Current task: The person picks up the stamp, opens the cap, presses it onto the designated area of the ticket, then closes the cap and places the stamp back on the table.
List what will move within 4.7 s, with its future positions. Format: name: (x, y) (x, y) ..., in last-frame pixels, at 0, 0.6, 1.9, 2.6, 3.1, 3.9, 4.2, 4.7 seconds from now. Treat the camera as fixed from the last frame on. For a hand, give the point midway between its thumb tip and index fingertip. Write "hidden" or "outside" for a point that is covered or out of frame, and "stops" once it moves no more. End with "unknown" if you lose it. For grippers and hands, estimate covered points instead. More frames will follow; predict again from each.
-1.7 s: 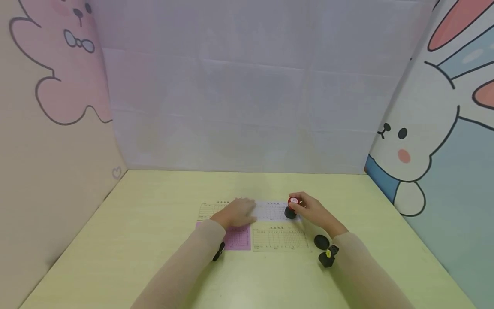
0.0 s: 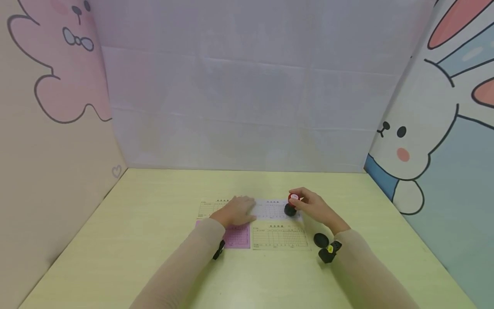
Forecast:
stamp with red handle and black base: (292, 205) (295, 200) (288, 201) (276, 205) (267, 209) (257, 217) (250, 222) (243, 226)
left hand: (255, 210) (255, 210) (246, 204) (233, 208) (222, 215) (197, 233) stops
right hand: (289, 197) (293, 192) (286, 193) (274, 197) (264, 202) (255, 210) (246, 215) (238, 219)

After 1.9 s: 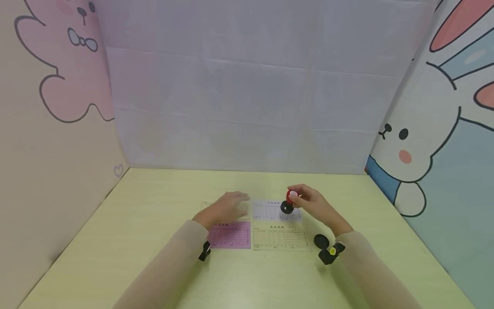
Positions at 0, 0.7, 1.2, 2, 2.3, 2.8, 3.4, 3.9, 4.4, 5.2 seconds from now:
stamp with red handle and black base: (289, 202) (278, 206) (268, 210) (259, 218) (252, 223) (245, 227) (238, 230) stops
left hand: (247, 205) (234, 208) (223, 215) (199, 233) stops
right hand: (287, 194) (275, 198) (266, 202) (256, 211) (247, 215) (240, 219) (233, 223) stops

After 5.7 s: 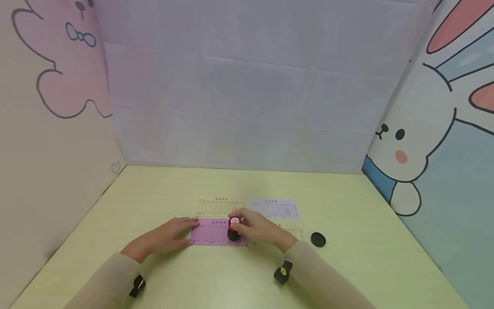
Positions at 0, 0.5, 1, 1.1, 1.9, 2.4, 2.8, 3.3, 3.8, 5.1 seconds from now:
stamp with red handle and black base: (235, 229) (234, 228) (234, 229) (234, 228) (234, 229) (234, 229) (236, 228) (243, 223) (254, 221) (282, 224)
right hand: (228, 223) (228, 223) (228, 222) (228, 221) (228, 222) (227, 223) (229, 222) (237, 216) (249, 216) (277, 219)

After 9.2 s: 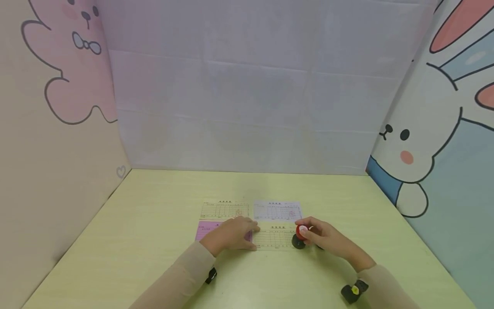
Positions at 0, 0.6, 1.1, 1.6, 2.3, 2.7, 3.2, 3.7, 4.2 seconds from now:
stamp with red handle and black base: (300, 237) (301, 237) (301, 237) (301, 237) (301, 237) (301, 237) (301, 236) (300, 235) (306, 228)

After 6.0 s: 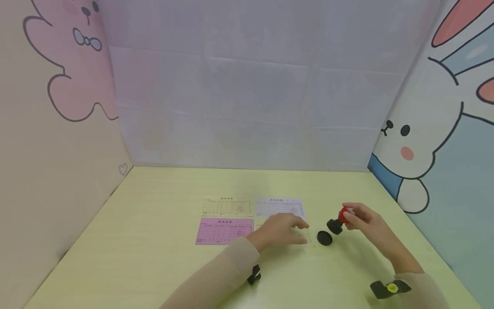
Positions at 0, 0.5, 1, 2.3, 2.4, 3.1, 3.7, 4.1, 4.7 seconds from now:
stamp with red handle and black base: (340, 221) (350, 224) (352, 225) (342, 225) (338, 226) (324, 223) (310, 223) (307, 223) (306, 223)
round black stamp cap: (324, 238) (324, 238) (324, 237) (315, 230) (313, 229) (302, 225) (294, 223) stops
left hand: (306, 235) (321, 237) (325, 240) (316, 233) (314, 232) (304, 228) (300, 228) (297, 227) (294, 223)
right hand: (343, 209) (354, 212) (355, 215) (346, 215) (343, 216) (332, 215) (319, 218) (316, 219) (313, 220)

